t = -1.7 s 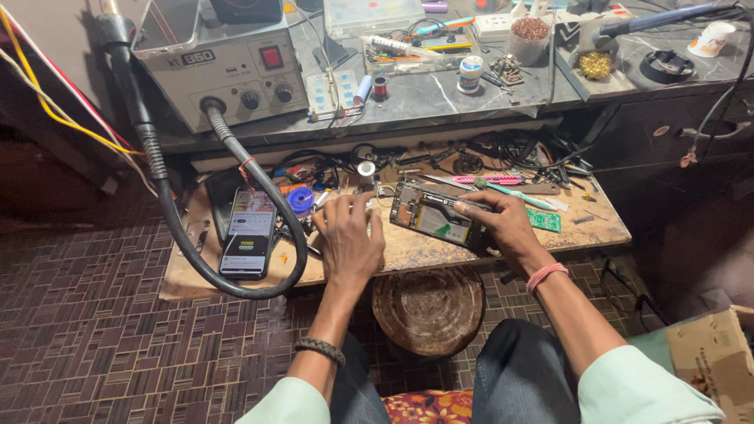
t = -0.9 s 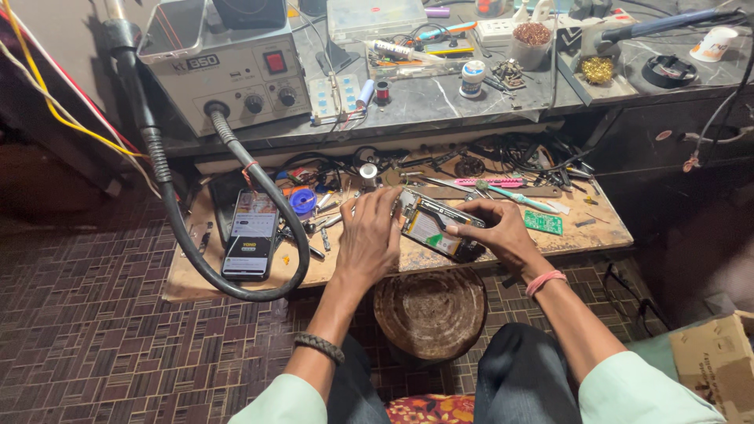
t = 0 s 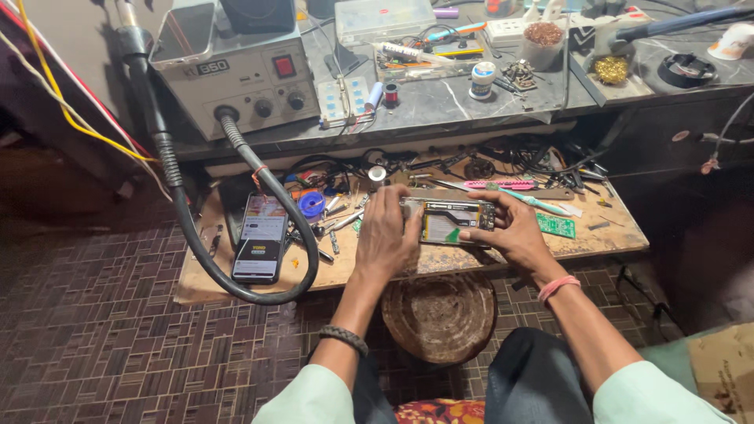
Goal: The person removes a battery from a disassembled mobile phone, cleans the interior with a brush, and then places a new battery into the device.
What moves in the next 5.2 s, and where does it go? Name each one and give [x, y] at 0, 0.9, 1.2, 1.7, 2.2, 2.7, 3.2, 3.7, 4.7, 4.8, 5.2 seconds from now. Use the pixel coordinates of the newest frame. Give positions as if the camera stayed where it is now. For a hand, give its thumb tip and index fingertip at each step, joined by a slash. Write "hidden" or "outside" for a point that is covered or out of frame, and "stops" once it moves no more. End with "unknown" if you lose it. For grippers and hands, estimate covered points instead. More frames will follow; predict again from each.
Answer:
black and orange flex cable with white print: [450, 206] [449, 204] [449, 203] [450, 205] [451, 205] [453, 204] [454, 207] [453, 207] [448, 201] [447, 205] [459, 230]
left hand: [416, 212]/[405, 195] [410, 210]/[413, 198] [410, 211]/[413, 198] [412, 210]/[414, 198] [409, 218]/[416, 197] [415, 223]/[417, 198] [413, 225]/[417, 199] [405, 226]/[415, 201] [410, 211]/[412, 203] stops

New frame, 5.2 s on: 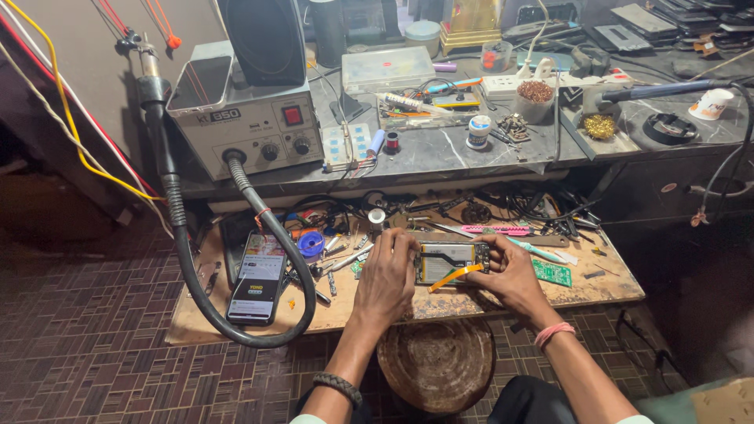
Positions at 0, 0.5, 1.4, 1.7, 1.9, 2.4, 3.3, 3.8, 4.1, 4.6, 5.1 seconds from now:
black and orange flex cable with white print: [455, 274] [456, 272] [378, 243] [374, 242] [371, 243] hidden hidden hidden hidden hidden hidden
left hand: [408, 255]/[409, 246] [439, 288]/[425, 278] [366, 239]/[366, 234] [360, 238]/[359, 235] [361, 239]/[358, 233] [411, 252]/[407, 238] [414, 253]/[415, 235] stops

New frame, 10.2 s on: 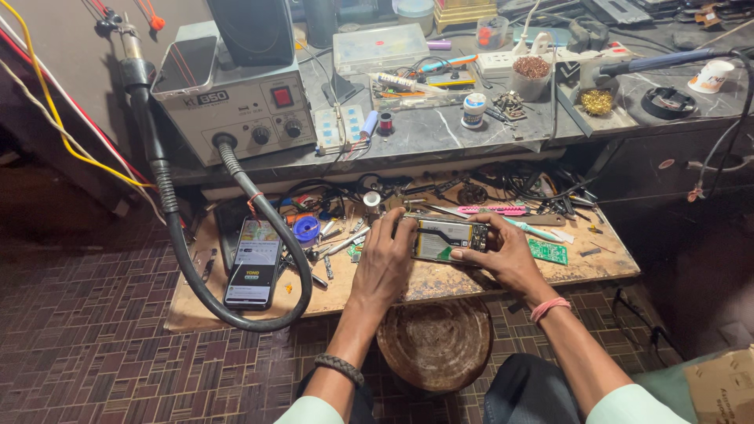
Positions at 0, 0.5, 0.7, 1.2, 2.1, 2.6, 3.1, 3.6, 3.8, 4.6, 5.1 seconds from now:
disassembled mobile phone: [439, 239] [439, 238] [440, 239] [441, 240] [441, 239] [440, 240] [442, 240] [441, 240] [441, 239] [449, 223] [455, 212]
left hand: [409, 233]/[409, 220] [410, 235]/[410, 220] [409, 235]/[411, 221] [409, 237]/[412, 219] [399, 240]/[409, 225] [413, 237]/[409, 221] [425, 245]/[418, 216] [438, 270]/[415, 207] [440, 266]/[414, 207] [432, 248]/[407, 210] [434, 224]/[417, 212]
right hand: [456, 254]/[466, 227] [456, 255]/[466, 227] [456, 254]/[466, 227] [456, 256]/[466, 227] [457, 255]/[466, 226] [457, 255]/[466, 227] [454, 255]/[463, 223] [457, 248]/[463, 224] [460, 246]/[463, 223] [489, 223]/[476, 228] [486, 229]/[478, 220]

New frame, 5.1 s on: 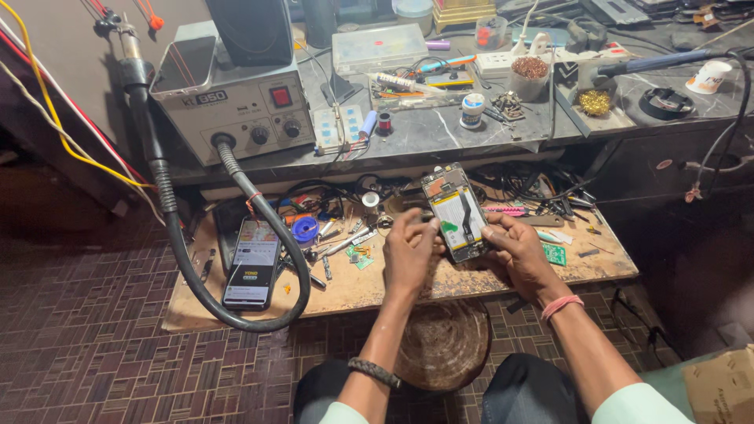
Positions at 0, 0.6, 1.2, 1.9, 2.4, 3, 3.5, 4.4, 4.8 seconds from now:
disassembled mobile phone: [456, 213] [443, 216] [442, 213] [447, 213] [444, 215] [454, 221] [458, 222] [454, 233] [455, 234]
left hand: [435, 225]/[418, 212] [430, 226]/[426, 209] [445, 235]/[433, 225] [460, 252]/[433, 218] [436, 227]/[434, 221] [433, 228]/[437, 220] [439, 233]/[438, 221] [429, 213]/[423, 207] [437, 220]/[439, 205]
right hand: [486, 230]/[479, 221] [464, 228]/[453, 225] [462, 233]/[454, 221] [465, 229]/[458, 225] [464, 230]/[456, 226] [478, 211]/[452, 214] [485, 203]/[446, 210] [479, 208]/[445, 223] [481, 210]/[448, 225]

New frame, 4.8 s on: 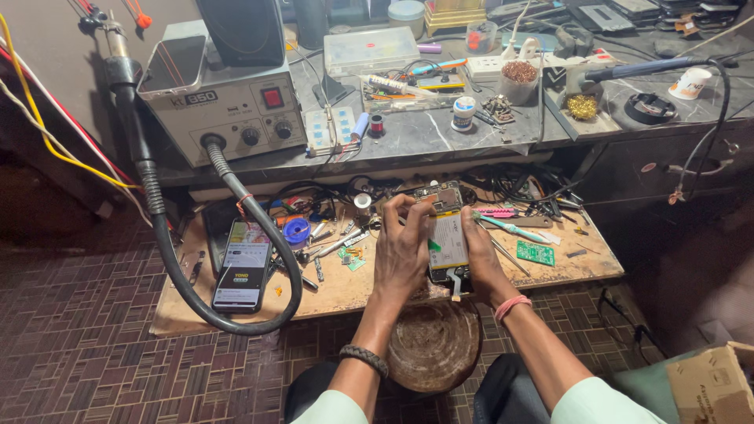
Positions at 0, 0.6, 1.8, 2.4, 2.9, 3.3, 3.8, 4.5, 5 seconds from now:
left hand: [427, 220]/[429, 205] [426, 227]/[429, 199] [426, 219]/[426, 204] [420, 222]/[430, 195] [441, 233]/[423, 211] [437, 230]/[427, 213] [439, 234]/[428, 225] [450, 230]/[431, 234] [440, 236]/[427, 233]
right hand: [471, 210]/[438, 225] [472, 209]/[438, 223] [464, 211]/[435, 232] [470, 208]/[437, 228] [485, 205]/[444, 218] stops

